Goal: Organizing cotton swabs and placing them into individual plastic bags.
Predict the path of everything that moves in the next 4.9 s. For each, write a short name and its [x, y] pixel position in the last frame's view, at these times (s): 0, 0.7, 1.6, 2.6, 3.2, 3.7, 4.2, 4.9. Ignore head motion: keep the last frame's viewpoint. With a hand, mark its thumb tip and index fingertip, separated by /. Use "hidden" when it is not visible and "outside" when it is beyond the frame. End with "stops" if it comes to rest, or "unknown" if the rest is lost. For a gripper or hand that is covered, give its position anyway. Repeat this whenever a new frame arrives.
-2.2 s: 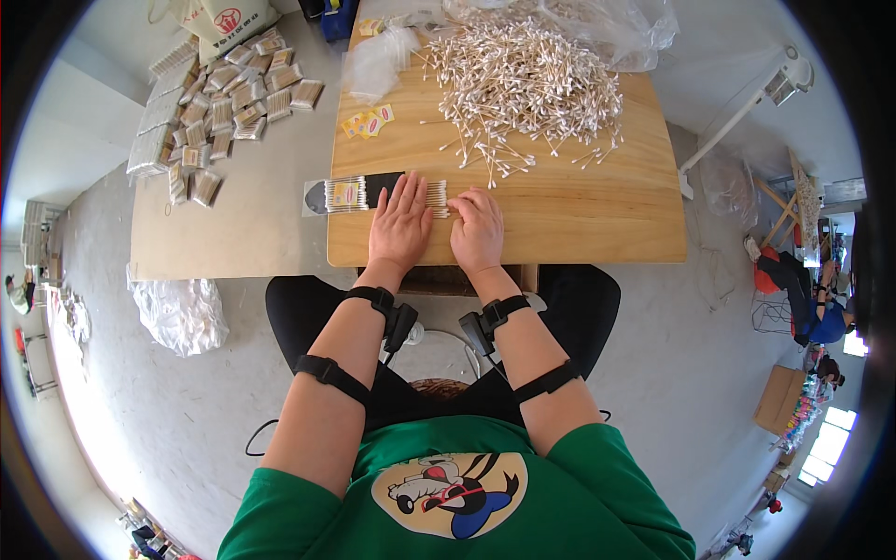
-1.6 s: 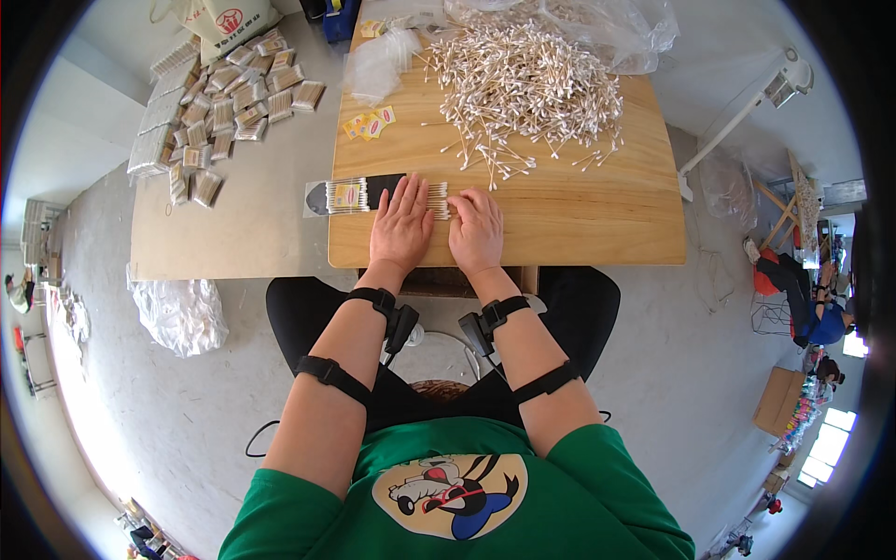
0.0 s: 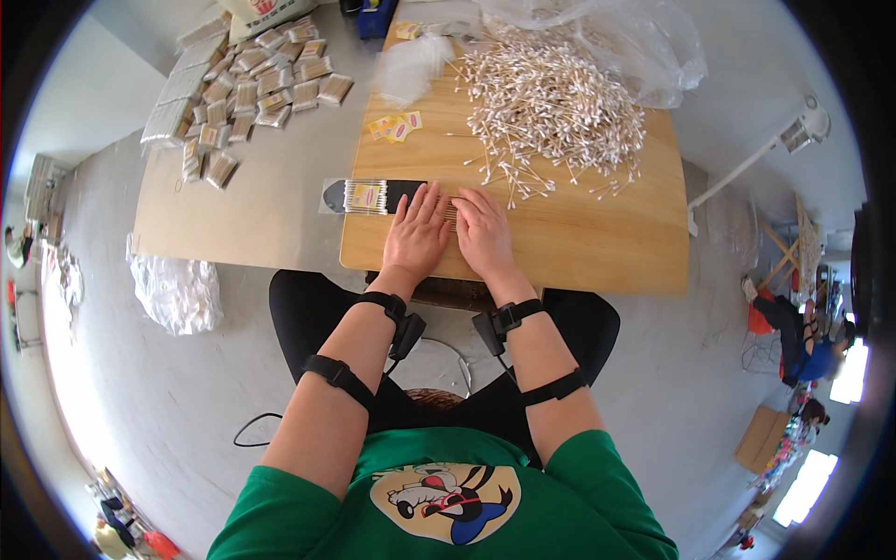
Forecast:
row of wooden cotton swabs: [449, 213] [451, 214] [412, 205] [439, 200] [441, 199] [443, 202] [407, 201] [389, 199]
left hand: [447, 223]/[443, 192] [447, 223]/[444, 194] [374, 192]/[373, 165] [314, 175]/[333, 156] [318, 172]/[347, 154] [374, 196]/[365, 166] [371, 195]/[363, 167] [354, 185]/[358, 162]
right hand: [465, 212]/[462, 198] [452, 233]/[460, 197] [422, 222]/[427, 188] [394, 210]/[406, 176] [362, 194]/[380, 162] [444, 224]/[463, 181] [423, 220]/[423, 183] [395, 216]/[400, 183]

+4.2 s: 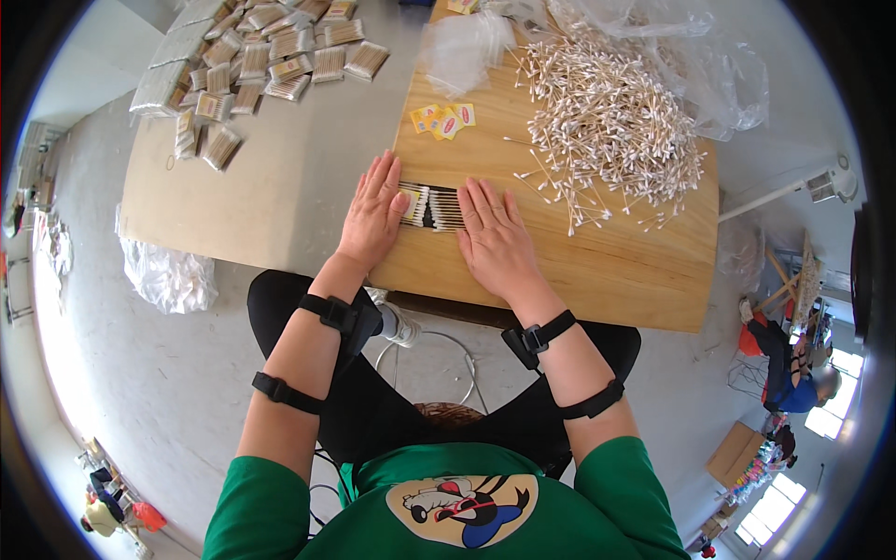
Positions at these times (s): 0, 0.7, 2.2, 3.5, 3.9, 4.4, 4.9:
row of wooden cotton swabs: [448, 209] [427, 204] [437, 205] hidden hidden hidden hidden
left hand: [405, 195]/[397, 158] [389, 185]/[393, 154] unknown
right hand: [463, 231]/[468, 188] [430, 222]/[441, 184] [440, 213]/[452, 173] [450, 182]/[441, 166] [438, 183]/[444, 171] [434, 187]/[439, 186] [435, 187]/[440, 187]

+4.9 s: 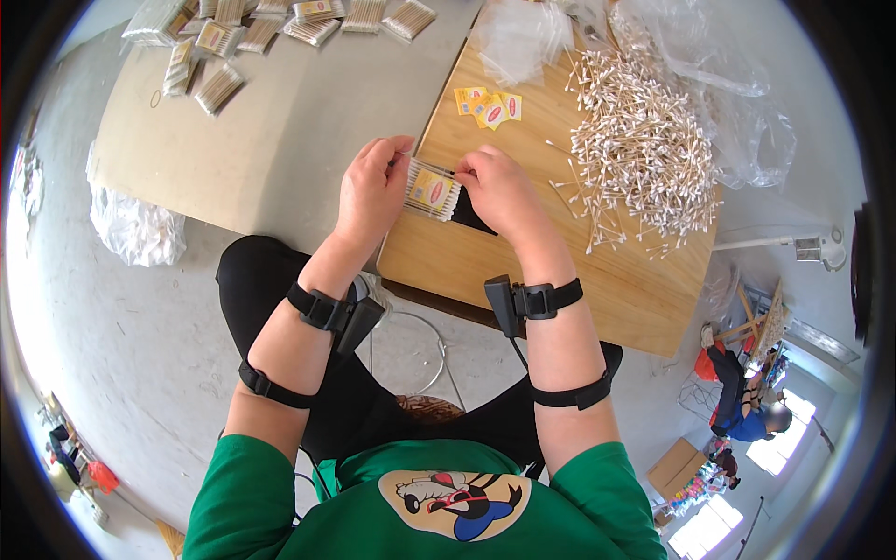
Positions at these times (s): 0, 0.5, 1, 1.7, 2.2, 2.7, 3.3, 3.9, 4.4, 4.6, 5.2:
clear swab bag with yellow label: [428, 189] [428, 187] [421, 186] [422, 187] [412, 180] stops
left hand: [404, 158]/[408, 142] [405, 150]/[415, 139] [343, 129]/[393, 113] [412, 179]/[426, 151] [507, 233]/[517, 194] [519, 249]/[527, 209] [517, 238]/[525, 208] [520, 239]/[527, 202] [527, 249]/[540, 223] [527, 250]/[540, 226] [520, 243]/[520, 219]
right hand: [462, 176]/[466, 176] [470, 174]/[468, 171] [462, 182]/[472, 158] [456, 191]/[475, 169] [538, 216]/[542, 219] [569, 233]/[577, 235] [551, 231]/[555, 233] [553, 238]/[555, 238] [548, 222]/[552, 219] [554, 223]/[557, 224] [543, 242]/[546, 241]

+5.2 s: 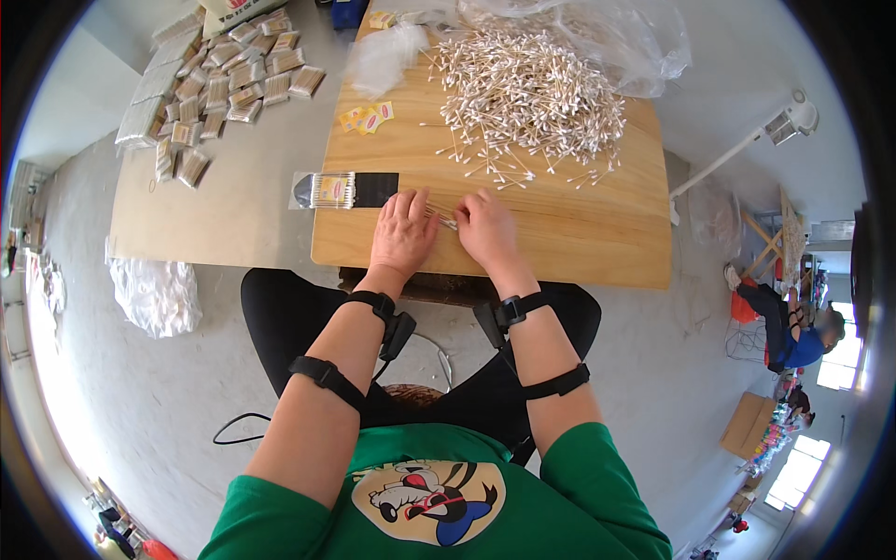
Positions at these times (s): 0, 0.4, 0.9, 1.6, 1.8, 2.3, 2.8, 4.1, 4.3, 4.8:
right hand: [462, 210]/[464, 208] [521, 191]/[527, 179] [482, 204]/[486, 203] [473, 197]/[477, 196] [494, 199]/[498, 197] [501, 209]/[504, 209] [460, 202]/[468, 200] [452, 199]/[454, 199] [454, 195]/[455, 194] [464, 178]/[479, 176]

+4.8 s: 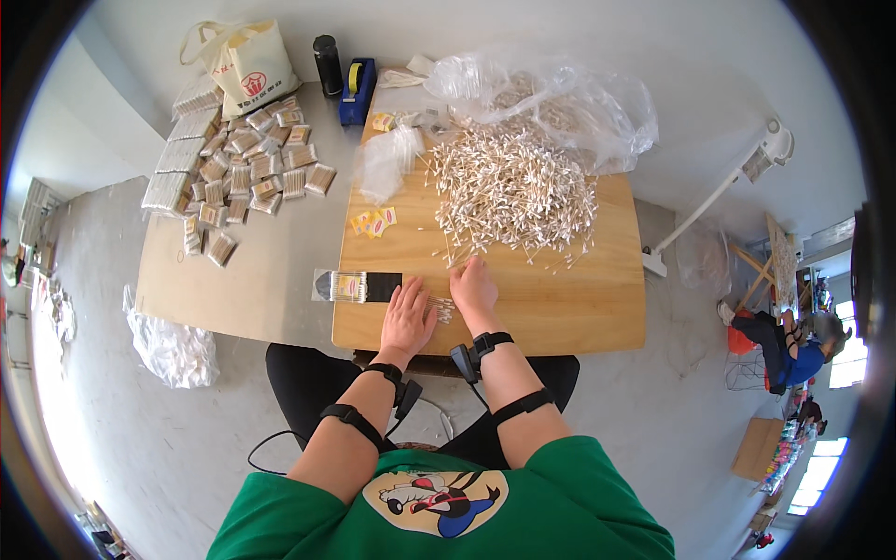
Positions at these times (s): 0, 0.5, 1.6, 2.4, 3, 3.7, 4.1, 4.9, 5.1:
left hand: [434, 310]/[426, 289] [433, 308]/[427, 284] [434, 309]/[428, 287] [436, 310]/[433, 283] [436, 300]/[429, 276] [430, 303]/[423, 280] [432, 305]/[426, 282] [431, 296]/[418, 269] [435, 299]/[424, 271]
right hand: [457, 267]/[469, 265] [458, 293]/[462, 292] [485, 267]/[489, 266] [460, 278]/[465, 282] [477, 325]/[479, 327] [436, 354]/[445, 352] [451, 319]/[459, 315] [443, 314]/[460, 285] [432, 316]/[449, 285]

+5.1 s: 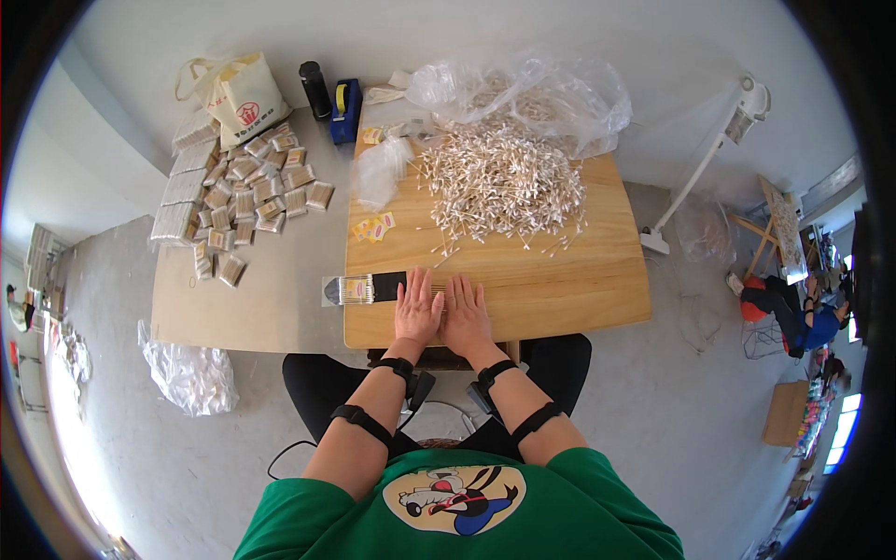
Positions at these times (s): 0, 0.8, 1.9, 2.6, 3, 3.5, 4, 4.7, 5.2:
single wooden cotton swab: hidden hidden hidden hidden hidden hidden [443, 304] [481, 287] hidden
right hand: [439, 314]/[452, 281] [440, 312]/[449, 279] [437, 308]/[443, 278] [459, 305]/[455, 308] [461, 304]/[457, 306] [462, 304]/[459, 303] [452, 306]/[454, 305] [494, 296]/[496, 295] [491, 289]/[490, 284]

